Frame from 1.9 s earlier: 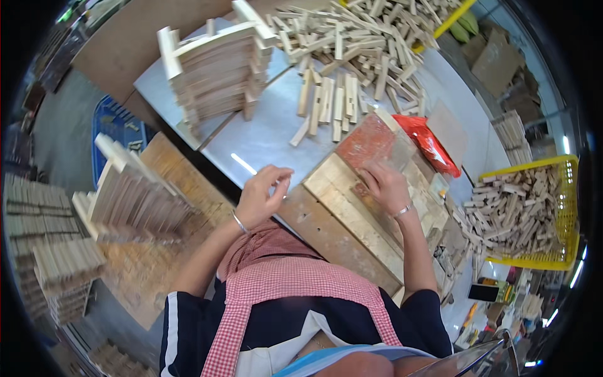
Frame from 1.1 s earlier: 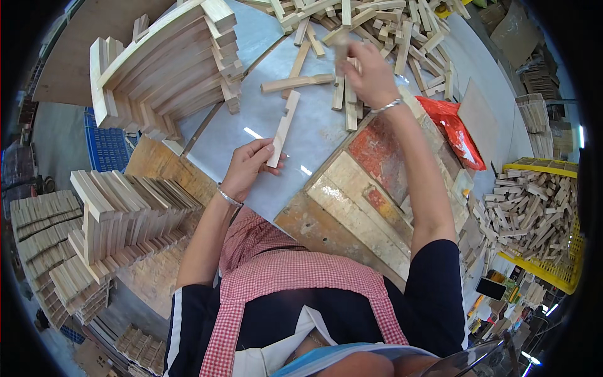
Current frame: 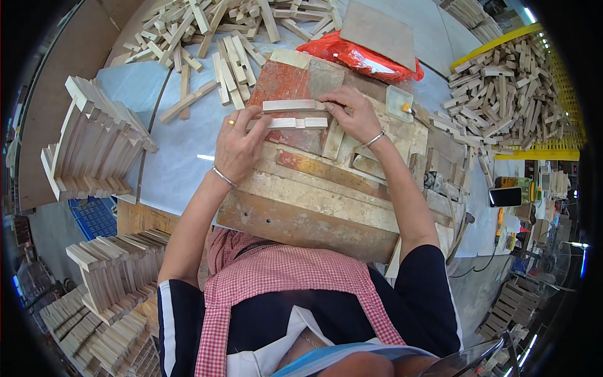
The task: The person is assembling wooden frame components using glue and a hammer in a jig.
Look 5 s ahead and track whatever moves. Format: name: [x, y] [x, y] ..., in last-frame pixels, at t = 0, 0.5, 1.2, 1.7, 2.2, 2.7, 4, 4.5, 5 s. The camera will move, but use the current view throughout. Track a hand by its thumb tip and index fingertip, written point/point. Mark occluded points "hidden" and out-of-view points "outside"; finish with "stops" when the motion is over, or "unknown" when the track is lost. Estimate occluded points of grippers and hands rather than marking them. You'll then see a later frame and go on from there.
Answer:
notched wooden stick: [189, 101] [188, 98] [191, 121] [290, 141] [296, 126] [294, 120] stops
notched wooden stick: hidden [227, 67] [216, 56] [298, 81] [300, 99] [308, 96] stops
notched wooden stick: [220, 78] [220, 78] [220, 78] [220, 78] [220, 78] [223, 68] [299, 144] [300, 130] [300, 130]
notched wooden stick: [243, 59] [243, 59] [243, 59] [243, 59] [243, 59] [245, 57] [302, 88] [309, 87] [309, 87]
left hand: [263, 129]/[269, 118] [207, 103]/[204, 88] [195, 132]/[195, 122] [279, 150]/[287, 137] [283, 132]/[289, 119] [245, 73]/[229, 76] [284, 153]/[292, 140] [271, 112]/[278, 97] [231, 81]/[235, 73]
right hand: [328, 106]/[322, 99] [291, 77]/[284, 73] [223, 66]/[236, 58] [305, 79]/[311, 74] [319, 90]/[317, 89] [247, 67]/[263, 61] [332, 87]/[326, 83] [311, 63]/[309, 63] [260, 57]/[268, 50]

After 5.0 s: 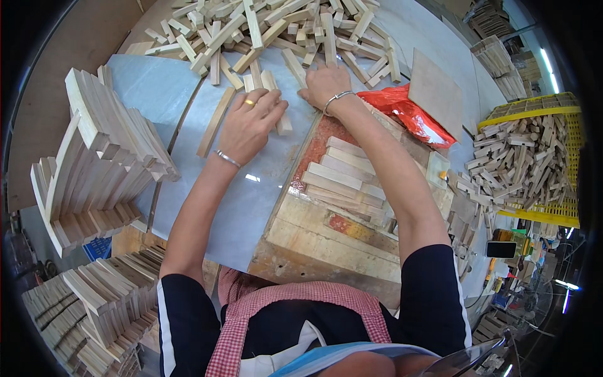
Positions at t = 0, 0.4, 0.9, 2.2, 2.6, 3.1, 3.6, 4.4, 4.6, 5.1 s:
notched wooden stick: [345, 180] [345, 180] [345, 180] [345, 180] [345, 180] [345, 180] [345, 180] [345, 180] [345, 180] [353, 160]
notched wooden stick: [341, 189] [341, 189] [341, 189] [341, 189] [341, 189] [341, 189] [341, 189] [341, 189] [341, 189] [350, 171]
notched wooden stick: [276, 102] [226, 133] [347, 213] [347, 198] stops
notched wooden stick: [298, 73] [321, 59] [358, 133] hidden [366, 131] stops
notched wooden stick: [252, 90] [252, 90] [252, 90] [246, 140] [248, 154] [347, 222] [353, 218] [353, 210] [351, 206] [344, 203]
notched wooden stick: [257, 75] [257, 75] [257, 75] [258, 83] [342, 87] [400, 99] [373, 113] [365, 119] [363, 117] [371, 119]
left hand: [274, 117]/[279, 108] [216, 133]/[233, 117] [336, 223]/[351, 215] [240, 148]/[251, 134] [241, 164]/[251, 150] [322, 226]/[334, 214] [331, 220]/[348, 211] [334, 211]/[347, 203] [333, 207]/[344, 194] [335, 149]/[328, 97]
right hand: [303, 90]/[312, 82] [344, 80]/[350, 81] [391, 150]/[386, 141] [276, 74]/[267, 66] [342, 84]/[357, 40] [403, 111]/[408, 75] [373, 106]/[364, 93] [371, 121]/[369, 114] [368, 119]/[365, 111] [409, 137]/[402, 121]

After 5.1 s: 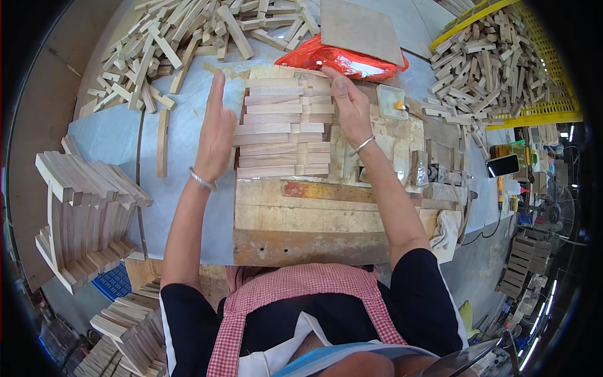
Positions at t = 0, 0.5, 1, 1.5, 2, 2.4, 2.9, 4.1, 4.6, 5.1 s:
notched wooden stick: [279, 128] [287, 131] [286, 127] [285, 125] [286, 124] [286, 123] [294, 125] stops
notched wooden stick: [277, 139] [287, 141] [285, 138] [284, 136] [284, 135] [284, 134] [294, 136] stops
notched wooden stick: [283, 172] [285, 172] [284, 171] [284, 169] [284, 168] [284, 168] [297, 169] stops
left hand: [250, 125]/[232, 83] [251, 91]/[246, 68] [257, 171]/[221, 114] [273, 178]/[237, 121] unknown
right hand: [329, 83]/[321, 71] [339, 81]/[325, 71] [323, 168]/[348, 118] [301, 178]/[336, 127] unknown

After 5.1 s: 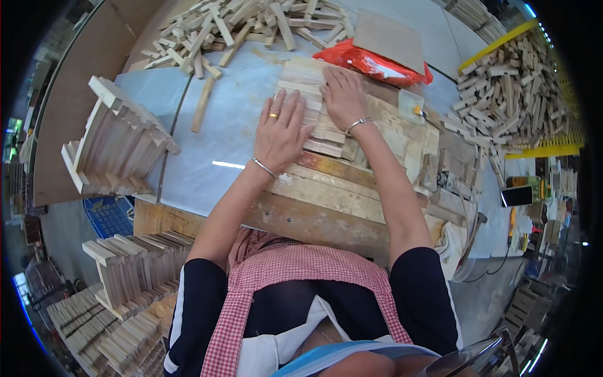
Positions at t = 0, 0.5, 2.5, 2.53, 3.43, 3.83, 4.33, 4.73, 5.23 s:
small glue brush: [431, 117] [431, 117] [424, 120] [426, 122] [411, 68] [401, 64] [404, 66] [407, 65] [379, 61]
left hand: [311, 126]/[302, 99] [315, 127]/[308, 100] [313, 98]/[306, 75] stops
right hand: [323, 88]/[327, 70] [323, 91]/[327, 71] [427, 118]/[430, 111] [429, 124]/[433, 118] [411, 63]/[410, 67] [400, 56]/[397, 64] [406, 56]/[400, 63] [410, 55]/[402, 62] [387, 46]/[379, 53]

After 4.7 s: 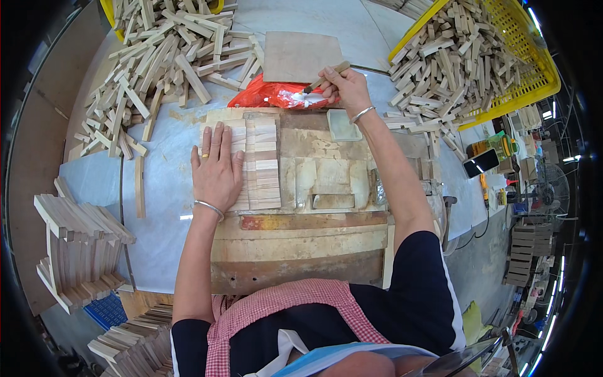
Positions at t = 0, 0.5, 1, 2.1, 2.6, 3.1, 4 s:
small glue brush: [325, 78] [291, 88] [244, 110] [262, 134] [258, 178] [258, 98] [261, 195]
right hand: [324, 67]/[318, 77] [294, 70]/[288, 81] [236, 114]/[243, 109] [251, 134]/[265, 144] [249, 179]/[252, 174] [245, 92]/[263, 102] [257, 195]/[259, 191]

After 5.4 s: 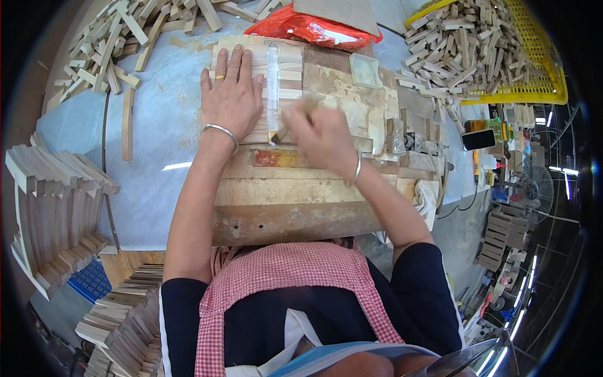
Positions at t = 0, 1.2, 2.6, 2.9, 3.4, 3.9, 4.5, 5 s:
small glue brush: [291, 123] [276, 33] [272, 47] [274, 146] [278, 102] [302, 137] [291, 156] [300, 64]
right hand: [287, 112]/[293, 127] [266, 20]/[277, 32] [271, 51]/[274, 47] [283, 140]/[277, 135] [272, 103]/[278, 100] [297, 132]/[299, 134] [288, 151]/[287, 148] [296, 56]/[290, 70]

